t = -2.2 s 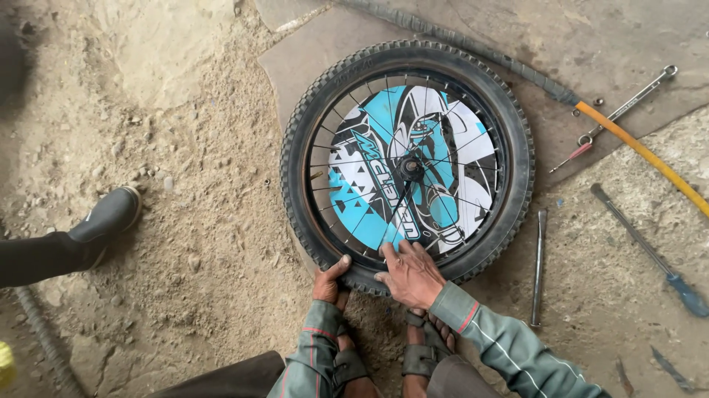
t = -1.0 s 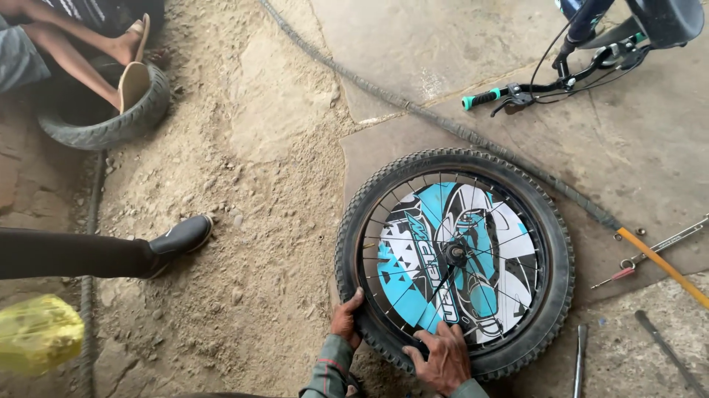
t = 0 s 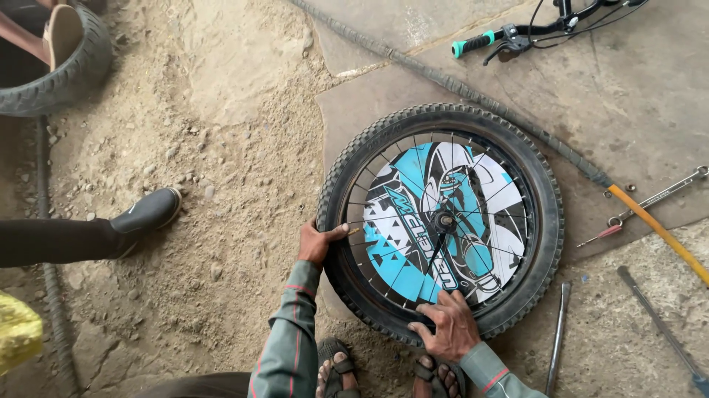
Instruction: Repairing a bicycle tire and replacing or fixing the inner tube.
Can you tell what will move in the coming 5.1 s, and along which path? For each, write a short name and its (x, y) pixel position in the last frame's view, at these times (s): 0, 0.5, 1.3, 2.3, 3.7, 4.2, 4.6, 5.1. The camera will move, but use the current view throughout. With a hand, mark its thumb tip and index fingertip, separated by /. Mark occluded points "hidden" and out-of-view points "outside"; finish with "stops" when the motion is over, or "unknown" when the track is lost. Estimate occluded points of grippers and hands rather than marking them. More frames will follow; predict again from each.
left hand: (347, 228)/(336, 220) (343, 230)/(332, 222) (337, 220)/(331, 213) (347, 190)/(339, 182) (342, 241)/(336, 243) (333, 226)/(341, 231) (344, 198)/(340, 204) (339, 202)/(330, 216)
right hand: (413, 326)/(421, 307) (418, 329)/(425, 310) (419, 338)/(433, 315) (422, 346)/(437, 320) (396, 307)/(395, 306) (393, 323)/(395, 306) (397, 322)/(400, 307) (435, 312)/(447, 318)

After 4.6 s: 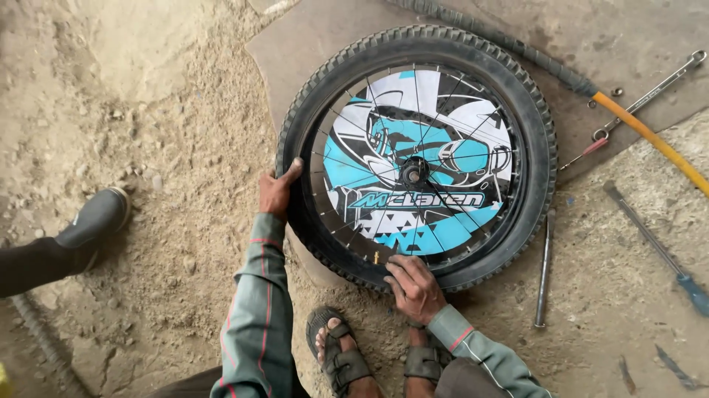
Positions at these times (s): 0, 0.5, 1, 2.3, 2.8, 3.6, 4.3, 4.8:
bicycle wheel with knobby tire and blue-white disc: (414, 168) (414, 167) (415, 165) (411, 166) (413, 167) (415, 164) (444, 203) (442, 178)
metal tire lever rod: (545, 269) (545, 269) (545, 269) (580, 260) (543, 187) (556, 295) (527, 314) (634, 321)
left hand: (300, 163)/(298, 167) (297, 167)/(292, 182) (294, 154)/(302, 163) (462, 293)/(457, 259) (462, 289)/(453, 261) (466, 289)/(461, 257) (336, 196)/(321, 170) (330, 176)/(325, 167)
right hand: (389, 279)/(389, 264) (425, 261)/(437, 264) (445, 253)/(462, 257) (575, 275)/(585, 269) (522, 214)/(538, 216) (544, 297)/(539, 262) (519, 320)/(523, 306) (614, 348)/(580, 290)

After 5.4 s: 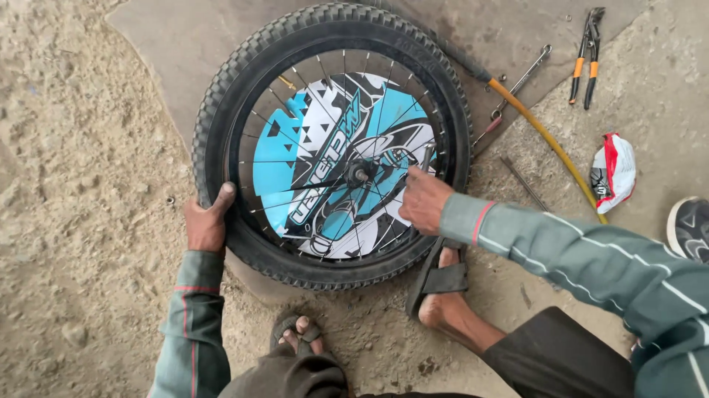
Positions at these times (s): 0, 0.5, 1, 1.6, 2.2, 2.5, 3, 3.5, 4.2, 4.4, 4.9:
bicycle wheel with knobby tire and blue-white disc: (348, 161) (354, 161) (349, 154) (342, 163) (350, 164) (337, 157) (332, 154) (334, 153) (343, 155) (343, 158) (337, 149)
metal tire lever rod: (485, 259) (457, 274) (440, 302) (433, 297) (427, 292) (414, 310) (414, 223) (404, 202) (441, 271) (432, 302) (407, 309)
left hand: (233, 185)/(230, 190) (235, 186)/(232, 184) (241, 202)/(234, 198) (233, 217)/(229, 215) (243, 218)/(235, 213) (234, 222)/(226, 214) (235, 229)/(232, 226) (238, 228)/(235, 228) (246, 229)/(237, 221) (249, 228)/(238, 220) (256, 240)/(248, 235)
right hand: (415, 217)/(424, 214) (452, 290)/(445, 261) (426, 302)/(425, 293) (399, 218)/(391, 212) (423, 298)/(423, 285) (393, 294)/(391, 295) (436, 219)/(422, 214) (408, 192)/(402, 199) (450, 278)/(432, 262) (438, 306)/(432, 309) (397, 328)/(393, 323)

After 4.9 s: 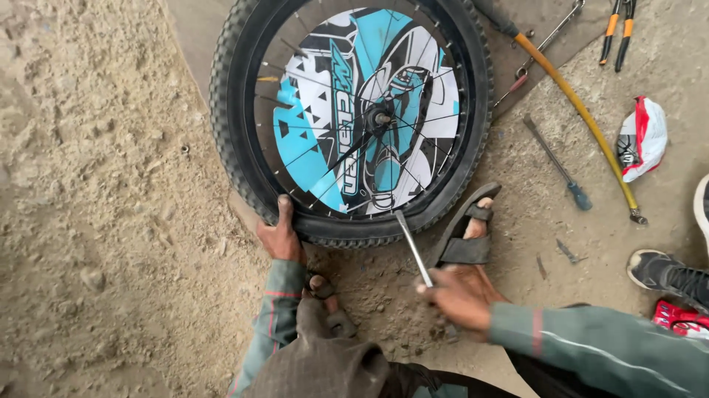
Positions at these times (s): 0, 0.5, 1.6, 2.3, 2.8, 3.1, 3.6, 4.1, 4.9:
metal tire lever rod: (427, 276) (451, 191) (464, 247) (461, 236) (423, 168) (418, 164) (402, 165) (424, 228) (431, 251)
left hand: (281, 200)/(269, 197) (268, 179)/(252, 180) (280, 183)/(274, 195) (280, 190)/(274, 203) (281, 193)/(268, 201) (277, 196)/(267, 206) (272, 193)/(261, 205) (277, 194)/(272, 200) (284, 202)/(266, 194)
right hand: (417, 294)/(412, 290) (473, 183)/(461, 181) (487, 264)/(470, 242) (485, 256)/(465, 234) (435, 157)/(436, 157) (429, 155)/(435, 156) (412, 154)/(426, 144) (440, 237)/(420, 219) (445, 263)/(446, 265)

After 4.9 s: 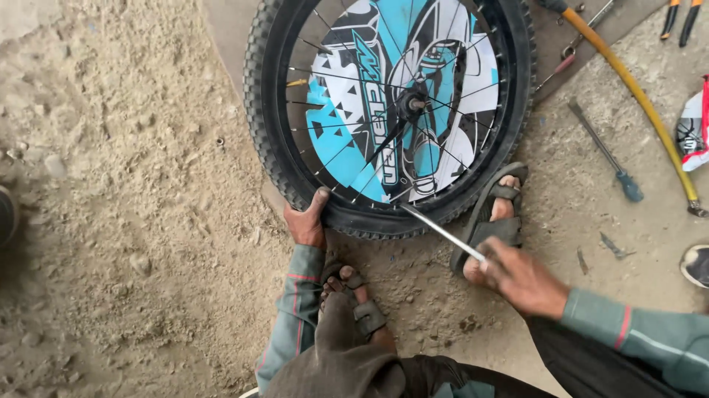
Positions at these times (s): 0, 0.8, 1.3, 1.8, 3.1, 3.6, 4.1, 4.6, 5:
bicycle wheel with knobby tire and blue-white disc: (400, 101) (412, 103) (417, 97) (411, 100) (392, 98) (376, 72) (383, 64) (381, 68) (360, 53)
metal tire lever rod: (468, 249) (441, 183) (444, 166) (433, 161) (489, 243) (477, 193) (468, 203) (477, 187) (477, 187)
left hand: (318, 190)/(302, 181) (330, 196)/(308, 190) (334, 192)/(308, 185) (333, 192)/(307, 187) (300, 174)/(270, 164) (299, 173)/(284, 165) (334, 157)/(266, 167) (320, 148)/(242, 159) (309, 160)/(238, 179)
right hand: (482, 262)/(483, 264) (455, 177)/(460, 168) (461, 161)/(468, 147) (442, 160)/(474, 142) (498, 266)/(497, 254) (474, 214)/(482, 204) (475, 218)/(483, 204) (457, 201)/(460, 184) (456, 198)/(457, 181)

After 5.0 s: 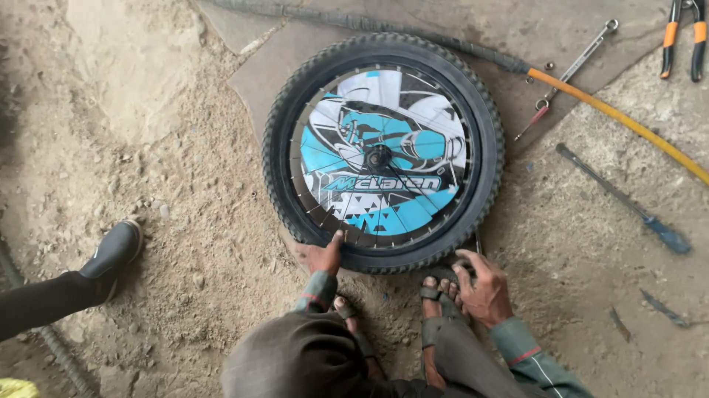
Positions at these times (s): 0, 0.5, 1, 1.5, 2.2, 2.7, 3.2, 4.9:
bicycle wheel with knobby tire and blue-white disc: (381, 155) (402, 162) (393, 158) (405, 160) (407, 154) stops
left hand: (341, 235)/(290, 249) (397, 242)/(388, 227) (408, 237)/(403, 219) (418, 240)/(412, 216) (418, 232)/(410, 215) (417, 230)/(414, 211) (416, 234)/(410, 217) (422, 230)/(411, 209)
right hand: (460, 268)/(462, 252) (434, 263)/(437, 241) (444, 253)/(446, 240) (450, 256)/(452, 242) (460, 251)/(465, 238) (454, 252)/(457, 242) (453, 254)/(455, 243) (447, 244)/(453, 229)

